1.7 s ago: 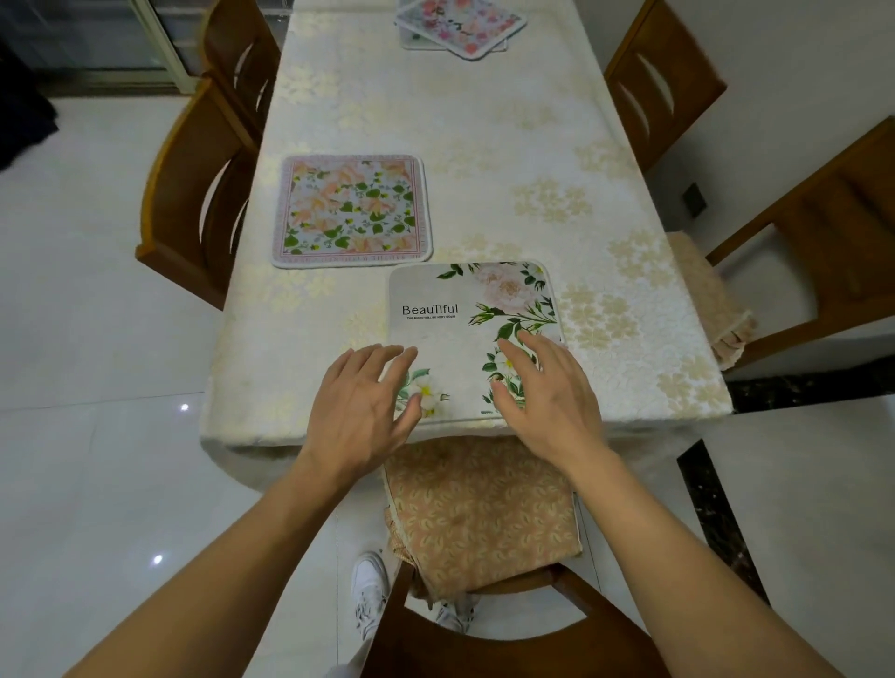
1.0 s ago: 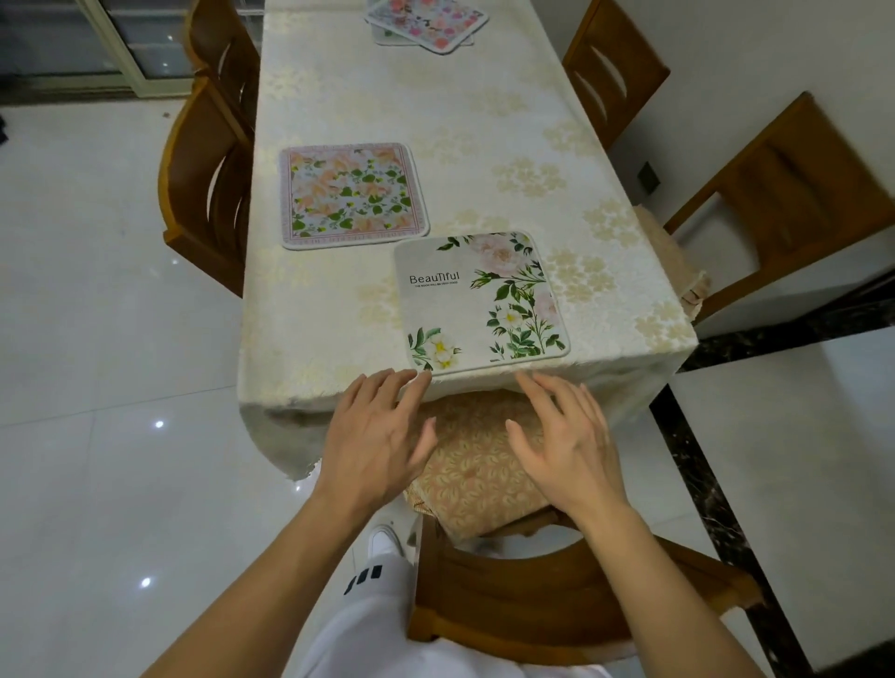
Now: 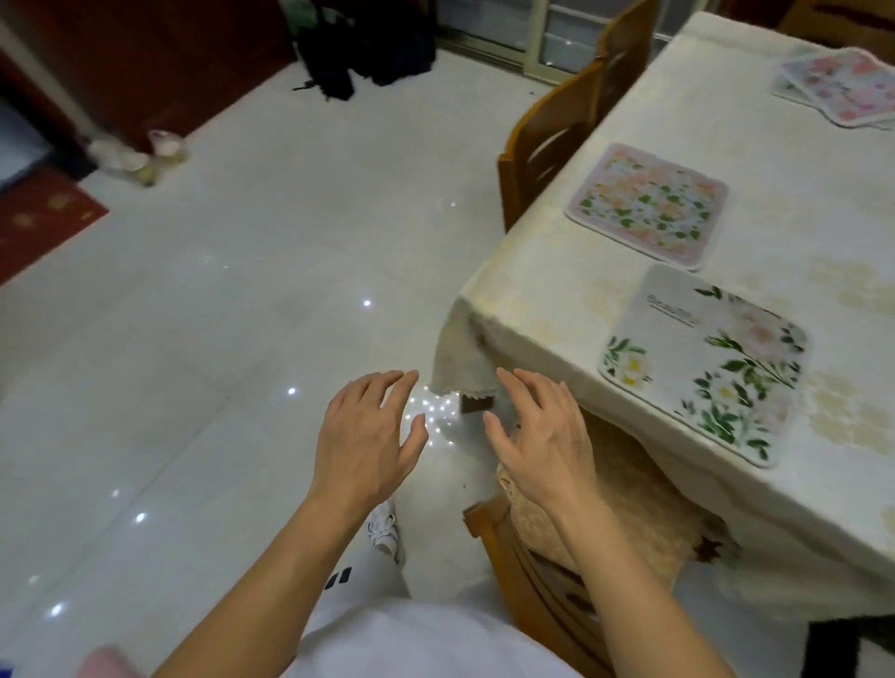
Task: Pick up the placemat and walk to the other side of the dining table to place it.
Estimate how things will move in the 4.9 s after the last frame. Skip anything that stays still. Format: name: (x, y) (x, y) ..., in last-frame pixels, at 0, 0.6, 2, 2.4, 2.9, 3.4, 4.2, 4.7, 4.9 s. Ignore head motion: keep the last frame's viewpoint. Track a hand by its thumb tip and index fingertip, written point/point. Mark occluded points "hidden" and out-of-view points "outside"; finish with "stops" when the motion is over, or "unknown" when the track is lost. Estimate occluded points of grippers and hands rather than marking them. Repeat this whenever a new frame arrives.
left hand: (416, 416)/(407, 379) (257, 310)/(253, 283) (378, 53)/(379, 44) (408, 9)/(412, 1) outside outside outside outside outside
right hand: (492, 415)/(505, 376) (316, 301)/(333, 273) (412, 67)/(425, 56) (437, 19)/(451, 13) outside outside outside outside outside

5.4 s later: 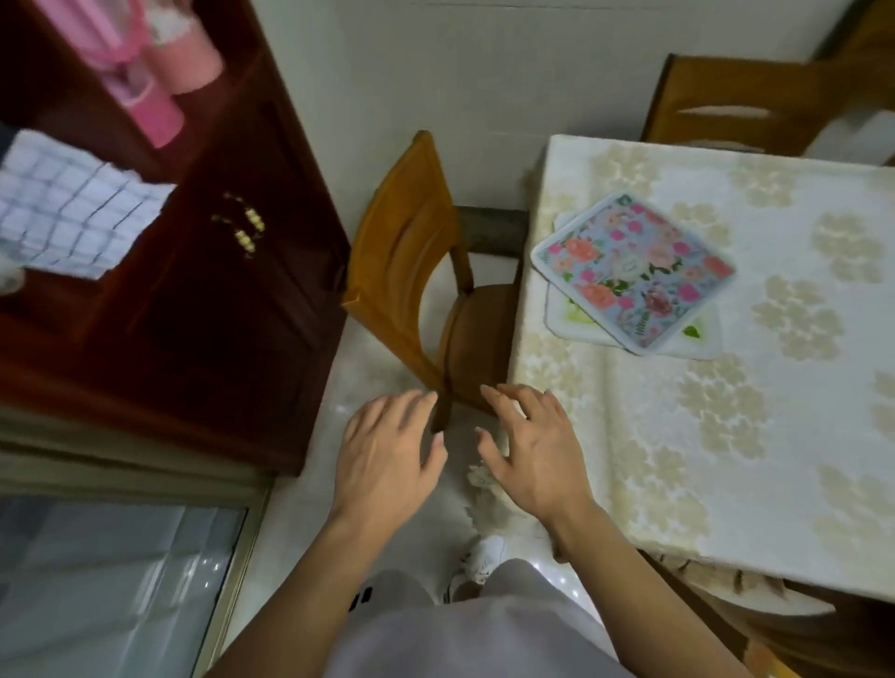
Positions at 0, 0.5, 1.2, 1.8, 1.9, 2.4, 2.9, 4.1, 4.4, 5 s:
blue placemat with pink roses: (633, 268) (633, 268) (633, 268) (636, 262) (635, 263) (644, 261) (707, 323) outside outside outside
left hand: (435, 437)/(427, 399) (540, 335)/(535, 306) (588, 232)/(581, 218) (592, 222)/(579, 219) (590, 216)/(581, 221) (590, 215)/(587, 226) (649, 254)/(638, 265) outside outside outside
right hand: (483, 429)/(489, 394) (603, 370)/(623, 345) (666, 310)/(697, 307) (686, 304)/(700, 316) (686, 301)/(702, 315) (722, 293)/(711, 305) (804, 386)/(783, 398) outside outside unknown

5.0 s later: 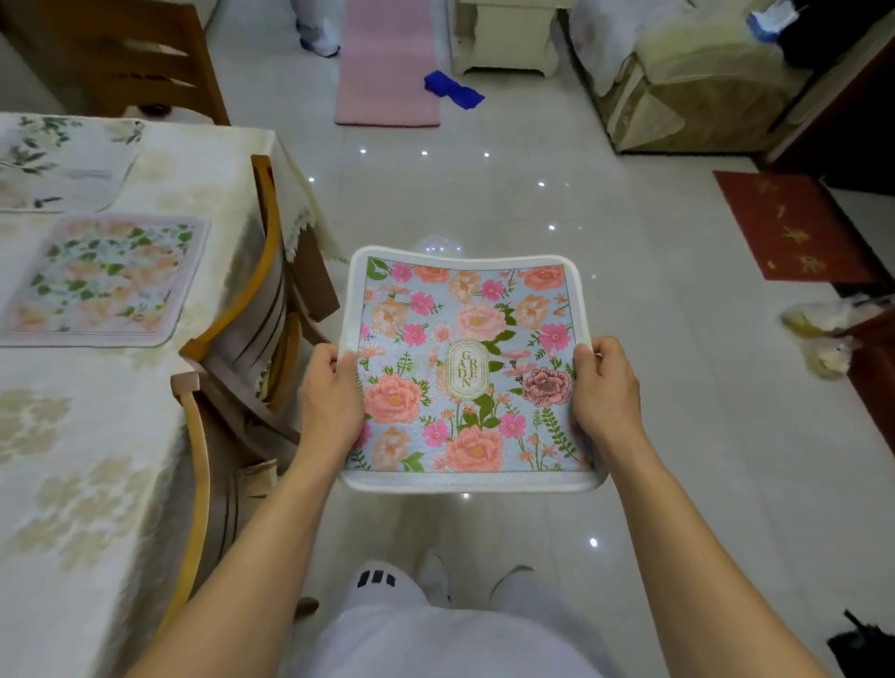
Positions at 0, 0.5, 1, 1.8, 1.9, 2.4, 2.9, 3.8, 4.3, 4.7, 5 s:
blue placemat with pink roses: (467, 369) (356, 276) (201, 347) outside outside outside outside outside outside outside outside
left hand: (348, 353)/(355, 368) (244, 312)/(260, 320) (95, 463)/(127, 456) outside outside outside outside (60, 598)/(3, 599) (58, 599)/(0, 596) (49, 605)/outside (45, 608)/outside
right hand: (584, 347)/(575, 360) (431, 218)/(433, 234) (230, 243)/(243, 258) outside outside (7, 442)/(29, 441) (25, 444)/(42, 433) (84, 521)/(26, 509) (92, 521)/(37, 519) (83, 523)/(25, 525) (70, 532)/(21, 530)

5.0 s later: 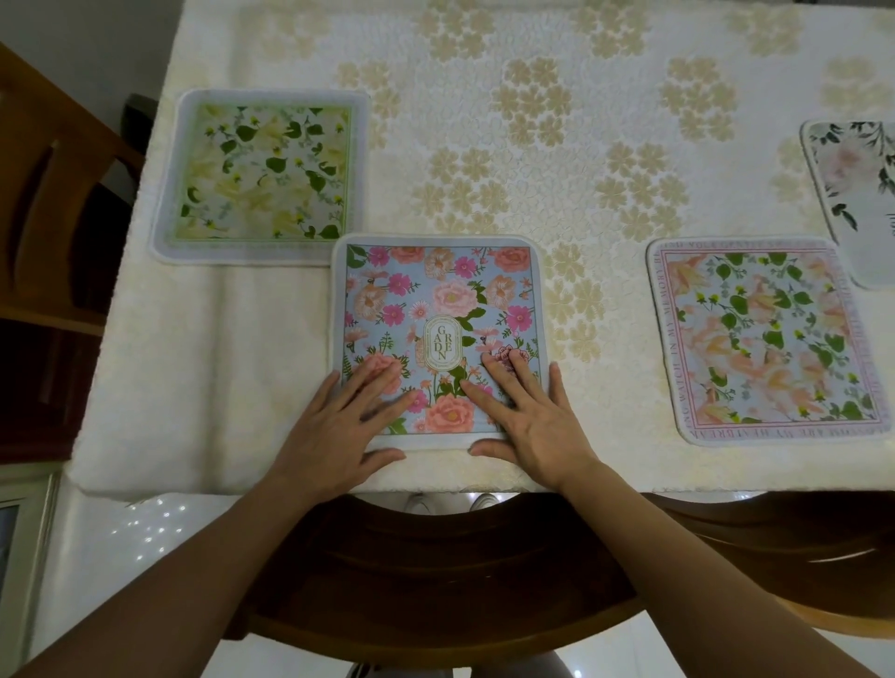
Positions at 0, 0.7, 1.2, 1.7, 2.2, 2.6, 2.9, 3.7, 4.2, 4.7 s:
left hand: (403, 449)/(409, 388) (405, 450)/(408, 393) (405, 445)/(408, 393) (415, 449)/(410, 400) (416, 448)/(413, 399) (421, 450)/(419, 391) (401, 457)/(394, 400) outside/(134, 624) outside outside
right hand: (471, 446)/(469, 382) (476, 450)/(472, 387) (477, 439)/(471, 386) (475, 445)/(471, 394) (473, 445)/(469, 394) (472, 444)/(468, 392) (464, 447)/(459, 387) (255, 595)/(241, 517) outside outside

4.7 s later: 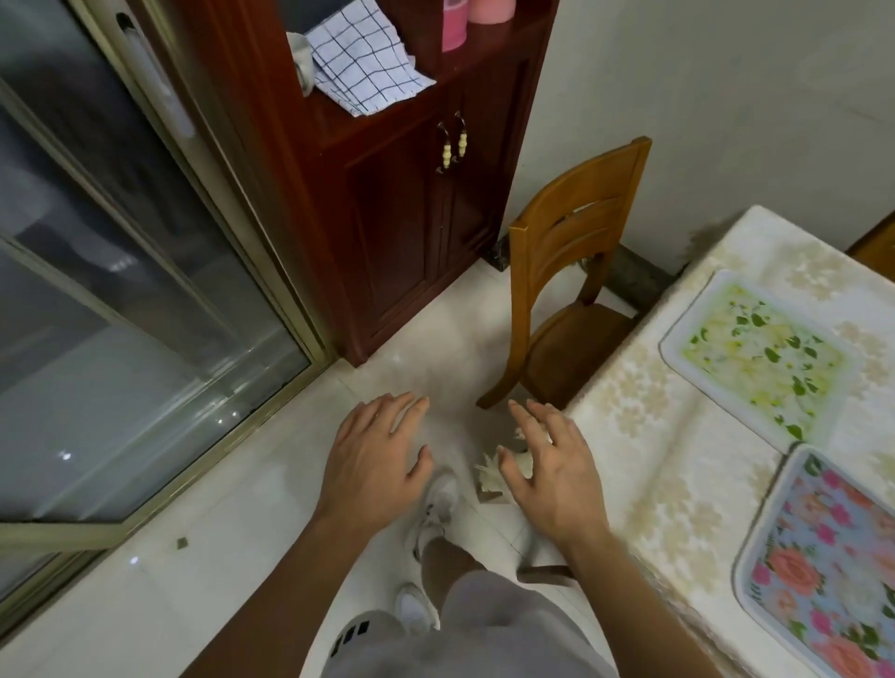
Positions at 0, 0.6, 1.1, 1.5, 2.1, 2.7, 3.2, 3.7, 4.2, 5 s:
green and yellow floral placemat: (762, 361) (762, 361) (762, 361) (762, 361) (762, 361) (762, 358) (757, 363) (757, 364) (730, 353) (739, 354)
left hand: (424, 448)/(421, 403) (532, 269)/(539, 251) (619, 239)/(649, 231) (638, 213)/(669, 217) (681, 260)/(707, 273) (706, 292)/(740, 312) (707, 292)/(735, 321) (710, 291)/(733, 316) (686, 280)/(706, 303) (694, 282)/(719, 309)
right hand: (503, 448)/(515, 408) (563, 286)/(584, 268) (630, 274)/(661, 273) (635, 261)/(667, 273) (677, 305)/(710, 323) (687, 323)/(719, 353) (685, 317)/(720, 351) (680, 333)/(711, 342) (647, 328)/(685, 331) (668, 314)/(696, 343)

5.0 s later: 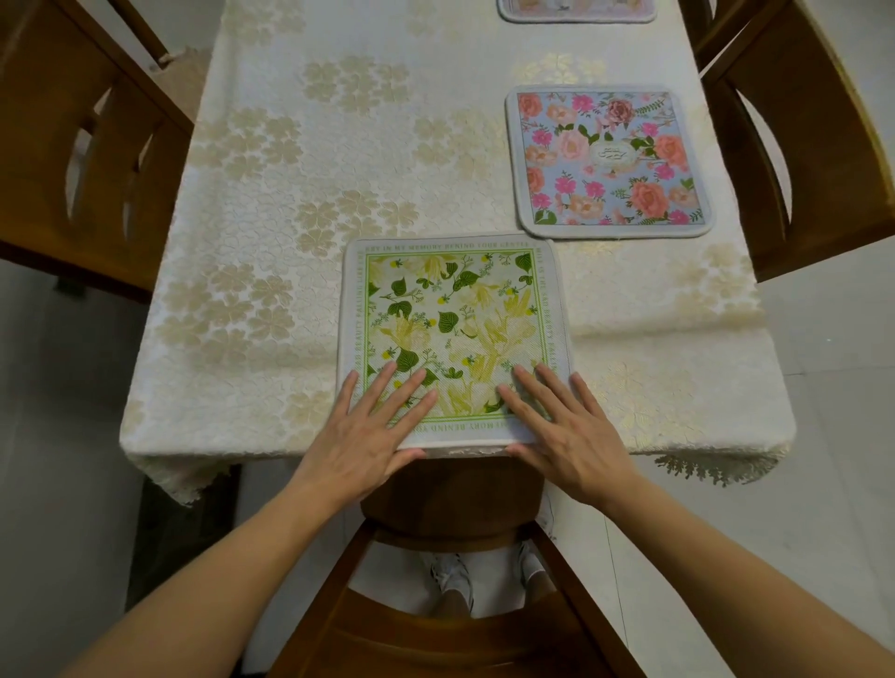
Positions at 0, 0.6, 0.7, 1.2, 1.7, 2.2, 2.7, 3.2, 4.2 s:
green and yellow floral placemat: (453, 335) (448, 337) (446, 334) (437, 328) (433, 338) stops
left hand: (425, 448)/(427, 390) (401, 451)/(414, 404) (399, 447)/(412, 399) (401, 445)/(405, 386) (391, 455)/(399, 401) (396, 454)/(403, 402) (424, 451)/(421, 379) (427, 451)/(421, 379) (430, 446)/(420, 371)
right hand: (508, 445)/(507, 386) (497, 447)/(498, 387) (494, 444)/(495, 385) (478, 438)/(482, 379) (476, 454)/(478, 394) (486, 451)/(484, 395) (467, 431)/(476, 364) (469, 444)/(477, 371) (469, 442)/(474, 368)

